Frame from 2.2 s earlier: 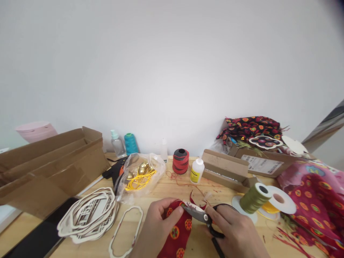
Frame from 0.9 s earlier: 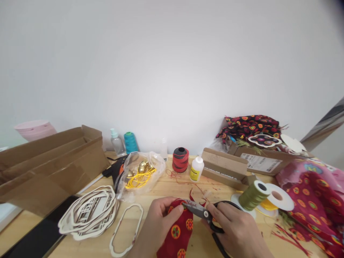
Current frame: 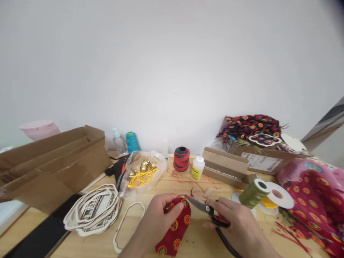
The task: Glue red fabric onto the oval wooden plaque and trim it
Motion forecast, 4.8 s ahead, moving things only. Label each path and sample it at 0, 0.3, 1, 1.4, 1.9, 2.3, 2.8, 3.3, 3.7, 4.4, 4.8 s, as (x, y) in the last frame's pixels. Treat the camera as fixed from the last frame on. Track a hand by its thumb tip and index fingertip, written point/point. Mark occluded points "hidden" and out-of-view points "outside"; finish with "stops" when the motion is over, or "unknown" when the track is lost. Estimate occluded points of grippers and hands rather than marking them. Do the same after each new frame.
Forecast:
oval wooden plaque covered with red patterned fabric: (175, 226) (178, 219) (194, 234) (183, 218) (180, 223) (180, 224) (180, 224) (182, 210) (187, 203) (183, 217) (182, 221)
black-handled scissors: (210, 211) (218, 211) (222, 218) (215, 212) (212, 215) (211, 216) (212, 216) (223, 209) (231, 212) (214, 212) (211, 214)
left hand: (185, 202)/(188, 205) (185, 199)/(189, 200) (203, 218)/(203, 215) (189, 200)/(189, 199) (189, 201)/(190, 204) (190, 202)/(190, 206) (189, 201)/(189, 207) (189, 207)/(193, 207) (190, 214)/(198, 210) (188, 202)/(189, 201) (188, 202)/(188, 200)
right hand: (211, 216)/(206, 206) (209, 230)/(209, 208) (205, 216)/(204, 213) (206, 219)/(205, 202) (207, 219)/(204, 208) (207, 220)/(206, 211) (208, 218)/(207, 215) (212, 215)/(210, 202) (224, 222)/(216, 196) (203, 221)/(203, 204) (205, 219)/(204, 208)

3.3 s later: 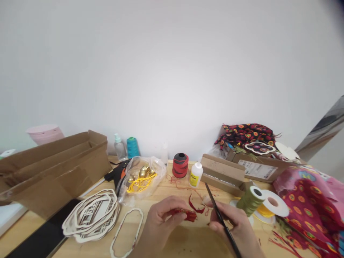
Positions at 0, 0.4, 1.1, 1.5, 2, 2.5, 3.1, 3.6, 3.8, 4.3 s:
oval wooden plaque covered with red patterned fabric: (180, 216) (185, 209) (181, 223) (180, 227) (179, 228) (179, 229) (190, 241) (184, 232) (180, 228) (178, 230)
black-handled scissors: (219, 216) (227, 218) (211, 219) (208, 221) (208, 222) (209, 222) (214, 227) (227, 207) (230, 211) (209, 218)
left hand: (187, 212)/(191, 212) (188, 219)/(196, 215) (186, 208)/(187, 207) (186, 208)/(186, 206) (186, 209)/(188, 207) (187, 211)/(188, 209) (197, 221)/(199, 215) (191, 210)/(193, 217) (187, 208)/(191, 211) (186, 207)/(190, 204)
right hand: (209, 221)/(207, 209) (220, 227)/(213, 202) (201, 228)/(201, 210) (203, 226)/(202, 214) (203, 227)/(203, 216) (204, 226)/(204, 219) (196, 229)/(200, 215) (221, 208)/(214, 194) (234, 210)/(215, 192) (208, 221)/(199, 206)

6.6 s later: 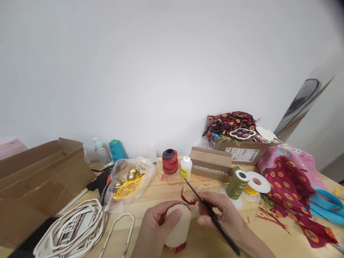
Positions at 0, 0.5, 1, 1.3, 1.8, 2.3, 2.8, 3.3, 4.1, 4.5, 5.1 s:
oval wooden plaque covered with red patterned fabric: (177, 226) (172, 218) stops
black-handled scissors: (210, 213) (204, 214) (204, 215) (204, 215) (205, 215) (205, 215) (208, 214) (205, 213) stops
left hand: (181, 209)/(184, 206) (174, 204)/(176, 202) (175, 206)/(177, 204) (175, 204)/(177, 203) (176, 205)/(177, 205) (176, 206)/(177, 206) (174, 204)/(175, 204) stops
right hand: (194, 222)/(194, 211) (193, 231)/(202, 220) (195, 229)/(203, 220) (195, 229)/(203, 219) (197, 227)/(207, 222) (199, 220)/(204, 218) (199, 233)/(201, 217) (196, 229)/(191, 201) (199, 219)/(194, 207) (200, 217)/(197, 210) (202, 216)/(198, 210)

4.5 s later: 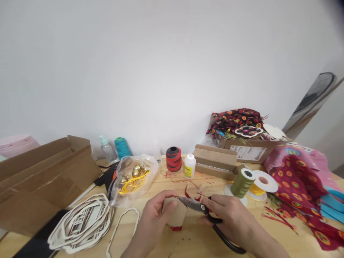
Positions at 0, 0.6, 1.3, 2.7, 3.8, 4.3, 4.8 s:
oval wooden plaque covered with red patterned fabric: (175, 213) (175, 213) (175, 213) (175, 216) (176, 216) (175, 216) (174, 220)
black-handled scissors: (206, 210) (207, 209) (207, 210) (205, 209) (207, 211) (207, 212) (217, 202)
left hand: (178, 200)/(179, 199) (177, 200)/(178, 199) (178, 200)/(178, 200) (178, 201)/(178, 200) (178, 202)/(179, 202) (179, 203)/(178, 201) (174, 197)/(175, 186)
right hand: (204, 214)/(200, 207) (206, 213)/(202, 207) (206, 213)/(202, 209) (204, 213)/(198, 204) (206, 215)/(202, 209) (205, 214)/(203, 213) (205, 202)/(203, 195)

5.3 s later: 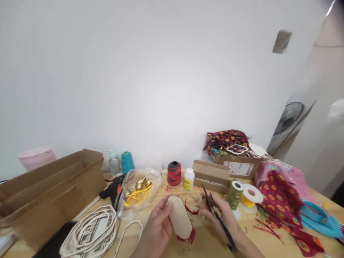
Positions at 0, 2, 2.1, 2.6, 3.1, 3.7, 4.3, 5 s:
oval wooden plaque covered with red patterned fabric: (180, 218) (172, 209) (172, 211) (179, 217) (175, 221) (157, 202) (160, 208) (162, 212)
black-handled scissors: (216, 214) (206, 209) (204, 209) (204, 210) (203, 205) (191, 221) (190, 223) (187, 221)
left hand: (175, 202)/(172, 195) (174, 211)/(172, 213) (175, 211)/(174, 212) (173, 209)/(183, 212) (177, 216)/(177, 211) (161, 201)/(154, 186) (165, 204)/(157, 188) (165, 207)/(154, 191)
right hand: (203, 207)/(201, 198) (193, 196)/(195, 188) (194, 196)/(194, 188) (188, 210)/(193, 194) (193, 206)/(193, 193) (181, 231)/(181, 217) (182, 232)/(180, 217) (177, 228)/(172, 225)

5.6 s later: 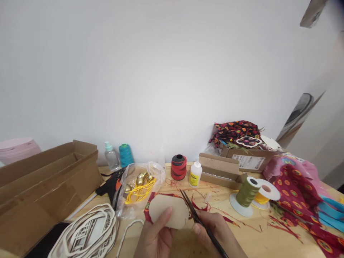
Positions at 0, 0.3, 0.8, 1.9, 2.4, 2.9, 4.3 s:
oval wooden plaque covered with red patterned fabric: (168, 211) (169, 212) (170, 213) (169, 212) (168, 212) (168, 211) (161, 205)
left hand: (171, 206)/(157, 186) (171, 207)/(159, 188) (172, 208)/(160, 188) (175, 205)/(164, 188) (175, 205)/(163, 187) (176, 204)/(165, 186) (162, 200)/(156, 184)
right hand: (192, 228)/(183, 225) (191, 234)/(181, 231) (189, 232)/(185, 236) (193, 230)/(187, 228) (190, 228)/(188, 233) (191, 232)/(195, 236) (198, 215)/(191, 219)

